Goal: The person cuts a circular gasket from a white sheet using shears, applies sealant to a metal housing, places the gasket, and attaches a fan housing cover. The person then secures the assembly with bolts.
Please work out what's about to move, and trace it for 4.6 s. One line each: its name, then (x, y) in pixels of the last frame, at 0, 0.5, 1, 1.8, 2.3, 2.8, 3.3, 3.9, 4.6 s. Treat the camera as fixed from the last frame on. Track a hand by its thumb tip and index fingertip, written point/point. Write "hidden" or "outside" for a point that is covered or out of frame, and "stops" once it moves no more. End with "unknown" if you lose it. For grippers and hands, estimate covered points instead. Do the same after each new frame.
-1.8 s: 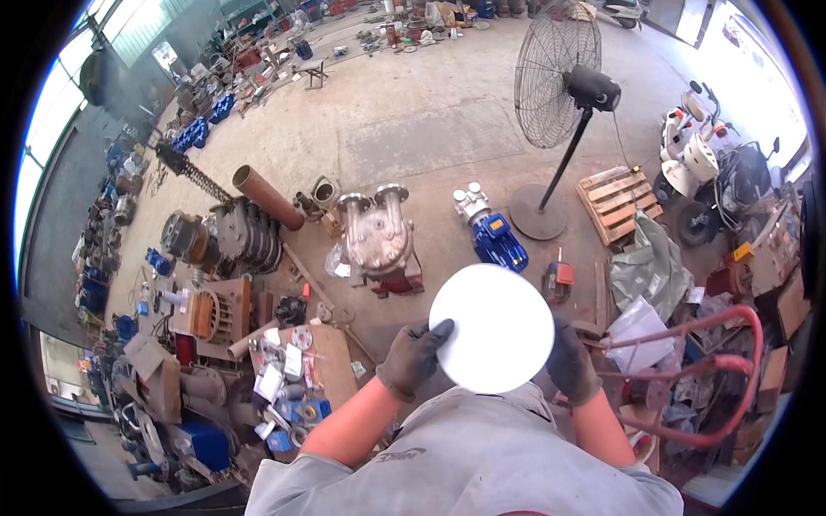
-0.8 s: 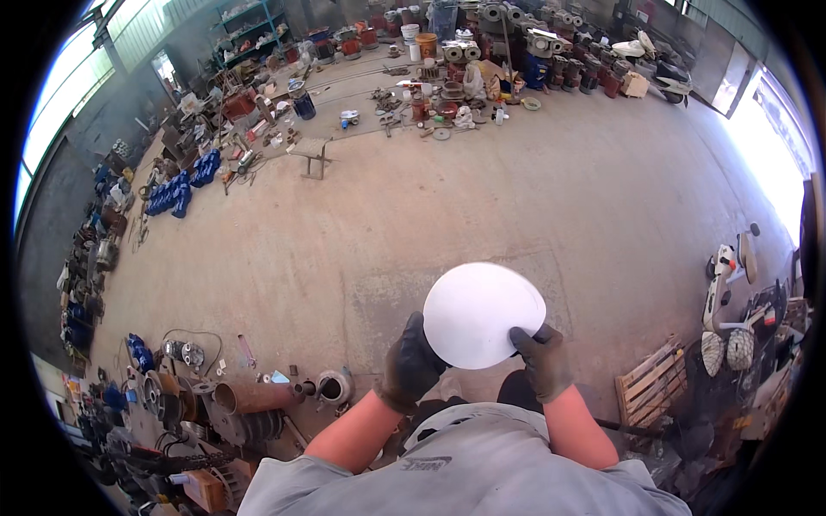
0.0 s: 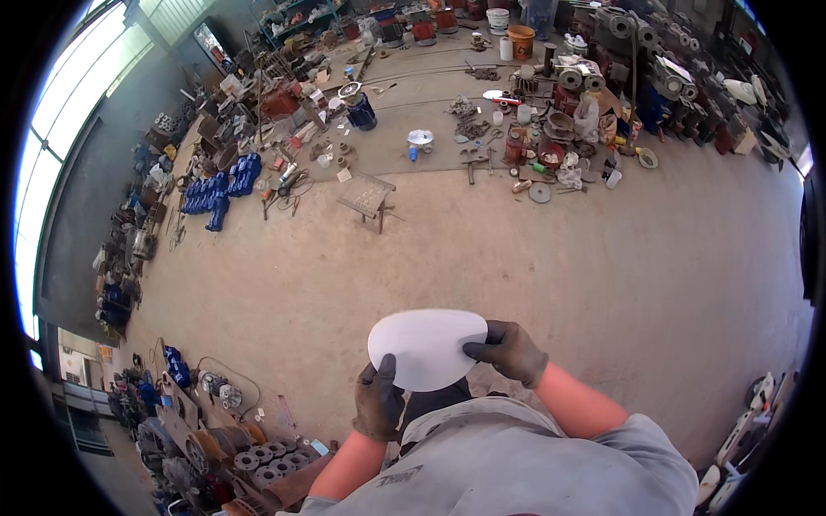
white round sheet: (427, 348) (414, 119) (407, 60) (406, 106) (396, 99) (393, 98) (394, 97) (393, 106) (390, 110)
dark metal shears: hidden (492, 136) (492, 136) (492, 136) (504, 143) (423, 163) (416, 117) (384, 129) (372, 125)
left hand: (388, 357)/(400, 349) (385, 108)/(397, 114) (392, 54)/(397, 59) (398, 99)/(397, 104) (388, 93)/(388, 96) (384, 95)/(386, 97) (384, 94)/(387, 96) (388, 96)/(395, 101) (380, 100)/(387, 102)
right hand: (467, 345)/(461, 335) (445, 126)/(443, 142) (416, 62)/(415, 72) (487, 139)/(493, 143) (501, 150)/(500, 153) (423, 165)/(421, 165) (427, 117)/(426, 114) (391, 121)/(391, 120) (371, 129)/(374, 126)

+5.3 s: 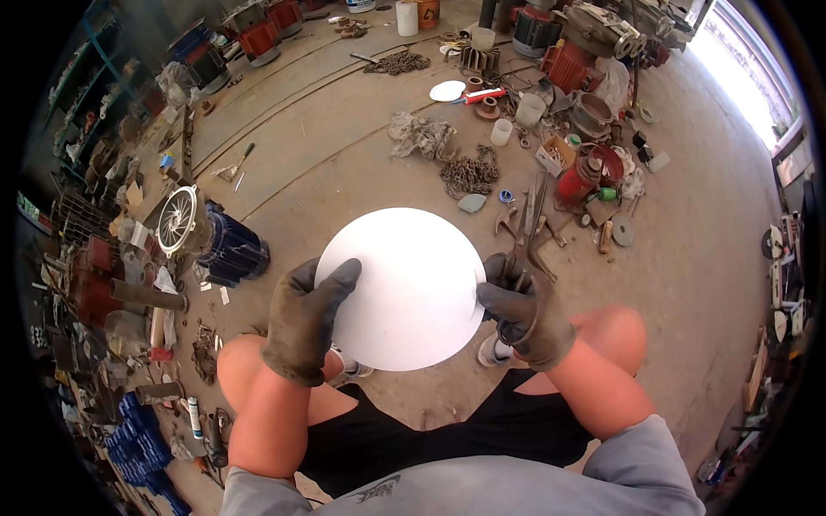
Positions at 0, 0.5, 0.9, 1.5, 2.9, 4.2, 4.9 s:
white round sheet: (400, 289) (377, 273) (354, 266) (365, 267) (381, 279) (384, 288) (382, 298)
dark metal shears: (524, 243) (506, 258) (468, 310) (480, 313) (494, 312) stops
left hand: (351, 261)/(362, 270) (304, 240)/(313, 250) (276, 234)/(288, 242) (282, 236)/(297, 244) (284, 267)/(302, 274) (287, 278)/(305, 280) (296, 275)/(307, 273)
right hand: (480, 288)/(474, 277) (465, 302)/(471, 295) (476, 329)/(461, 358) (488, 335)/(472, 363) (482, 346)/(476, 346) (484, 345)/(485, 344) (480, 347)/(485, 342)

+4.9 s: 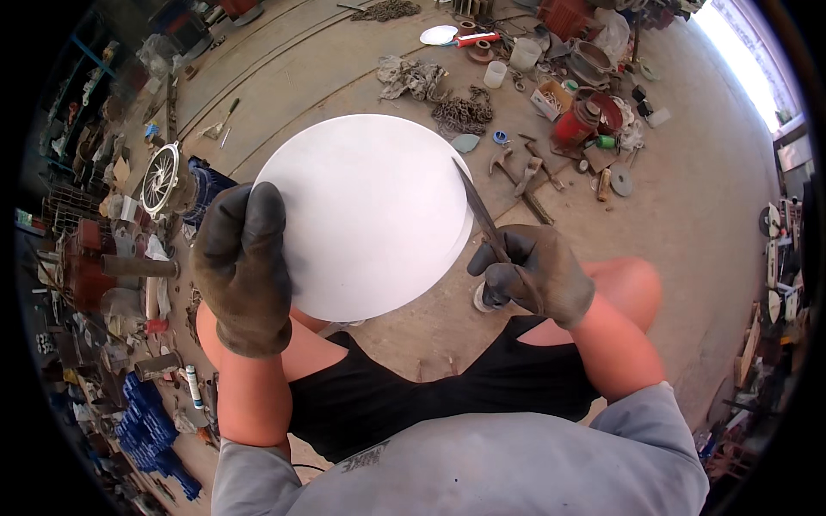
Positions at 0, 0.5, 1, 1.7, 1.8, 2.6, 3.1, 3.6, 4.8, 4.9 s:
white round sheet: (363, 218) (362, 227) (361, 241) (366, 258) (366, 260) (369, 282) (371, 293) (373, 301) (385, 321) (384, 322)
dark metal shears: (490, 232) (487, 235) (482, 239) (477, 245) (477, 247) (478, 255) (477, 256) (475, 260) (485, 276) (486, 277)
left hand: (265, 194)/(278, 194) (268, 197)/(279, 198) (282, 203)/(289, 205) (304, 213)/(306, 217) (303, 212)/(307, 223) (328, 228)/(329, 240) (347, 236)/(343, 242) (358, 241)/(353, 249) (398, 272)/(385, 277) (395, 277)/(383, 275)
right hand: (477, 278)/(482, 274) (473, 279)/(481, 276) (475, 284)/(483, 278) (473, 292)/(484, 284) (472, 292)/(485, 284) (478, 301)/(489, 288) (477, 300)/(491, 288) (478, 302)/(494, 291) (484, 312)/(512, 295) (485, 312)/(513, 297)

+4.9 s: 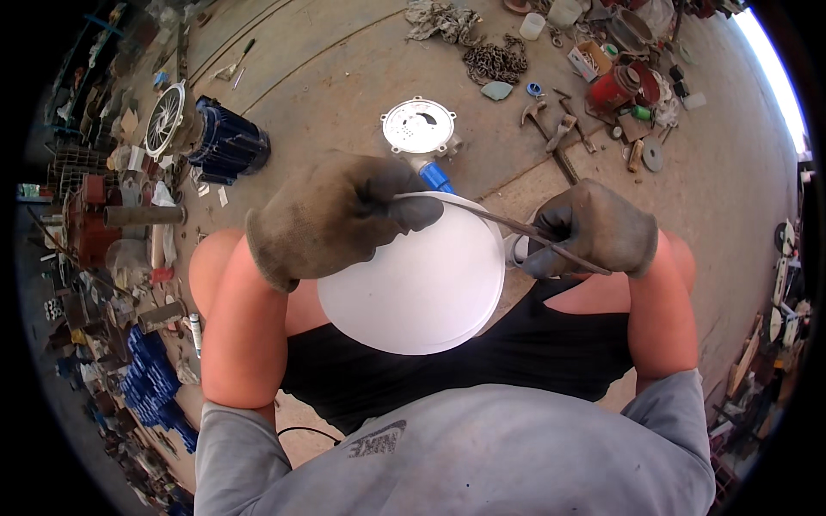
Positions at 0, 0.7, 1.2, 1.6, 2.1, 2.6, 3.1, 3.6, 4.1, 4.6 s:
white round sheet: (410, 273) (440, 151) (433, 159) (428, 177) (420, 183) (404, 204) (405, 221) (411, 233) (409, 247) (421, 234)
dark metal shears: (528, 231) (558, 160) (558, 170) (552, 177) (544, 183) (530, 193) (527, 199) (526, 204) (525, 212) (530, 206)
left hand: (429, 219)/(413, 216) (341, 105)/(355, 128) (341, 102)/(347, 108) (350, 106)/(353, 116) (369, 107)/(368, 127) (380, 124)/(375, 146) (395, 135)/(384, 154) (411, 150)/(398, 171) (419, 166)/(408, 180) (418, 206)/(412, 187)
right hand: (525, 272)/(554, 257) (555, 214)/(558, 211) (558, 224)/(558, 219) (553, 232)/(556, 226) (536, 235)/(545, 229) (526, 239)/(536, 237) (525, 243)/(539, 242) (524, 245)/(539, 245) (524, 252)/(543, 250) (533, 248)/(550, 246)

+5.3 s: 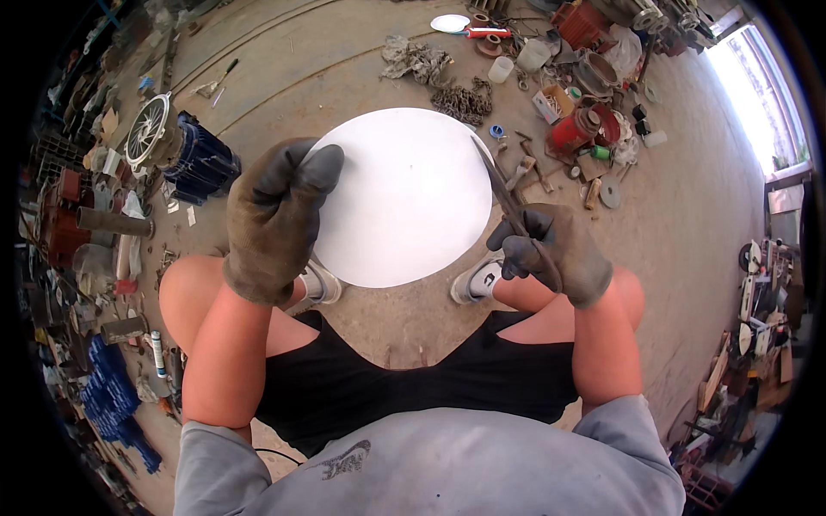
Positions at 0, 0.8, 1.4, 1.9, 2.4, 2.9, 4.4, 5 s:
white round sheet: (398, 197) (387, 220) (387, 239) (385, 255) (385, 266) (383, 273) (397, 229) (387, 247)
dark metal shears: (507, 204) (497, 217) (497, 228) (492, 237) (487, 240) (481, 243) (504, 222) (494, 229)
left hand: (331, 156)/(336, 159) (341, 167)/(341, 175) (357, 180)/(354, 192) (368, 194)/(362, 204) (376, 205)/(364, 224) (388, 214)/(375, 229) (346, 170)/(348, 180) (351, 183)/(351, 191)
right hand: (502, 251)/(504, 246) (495, 263)/(504, 261) (491, 270)/(501, 268) (489, 276)/(501, 274) (484, 277)/(498, 273) (481, 281)/(499, 276) (500, 262)/(508, 258) (492, 271)/(502, 266)

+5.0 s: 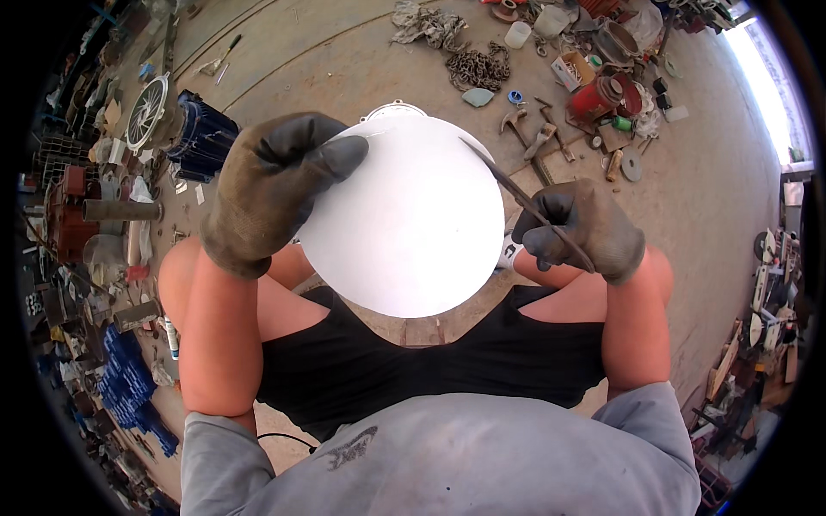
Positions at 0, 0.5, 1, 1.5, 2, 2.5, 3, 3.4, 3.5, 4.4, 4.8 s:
white round sheet: (401, 217) (399, 232) (401, 245) (395, 260) (401, 242) (403, 237) (404, 247) (399, 253) (396, 254) (466, 195) (678, 160)
dark metal shears: (521, 197) (517, 205) (509, 204) (511, 221) (511, 210) (512, 213) (506, 209) (502, 215) (501, 218) (544, 160) (687, 200)
left hand: (359, 145)/(359, 155) (374, 160)/(368, 168) (388, 172)/(377, 186) (395, 193)/(381, 204) (391, 179)/(385, 185) (395, 172)/(388, 177) (394, 172)/(392, 174) (403, 182)/(399, 181) (398, 183)/(395, 181) (368, 134)/(373, 140) (366, 123)/(370, 133)
right hand: (519, 244)/(529, 238) (514, 249)/(527, 243) (513, 249)/(521, 237) (507, 264)/(530, 250) (512, 253)/(533, 246) (517, 258)/(535, 252) (507, 251)/(526, 247) (505, 254)/(530, 250) (506, 255)/(533, 254) (528, 183)/(525, 174) (680, 187)/(679, 188)

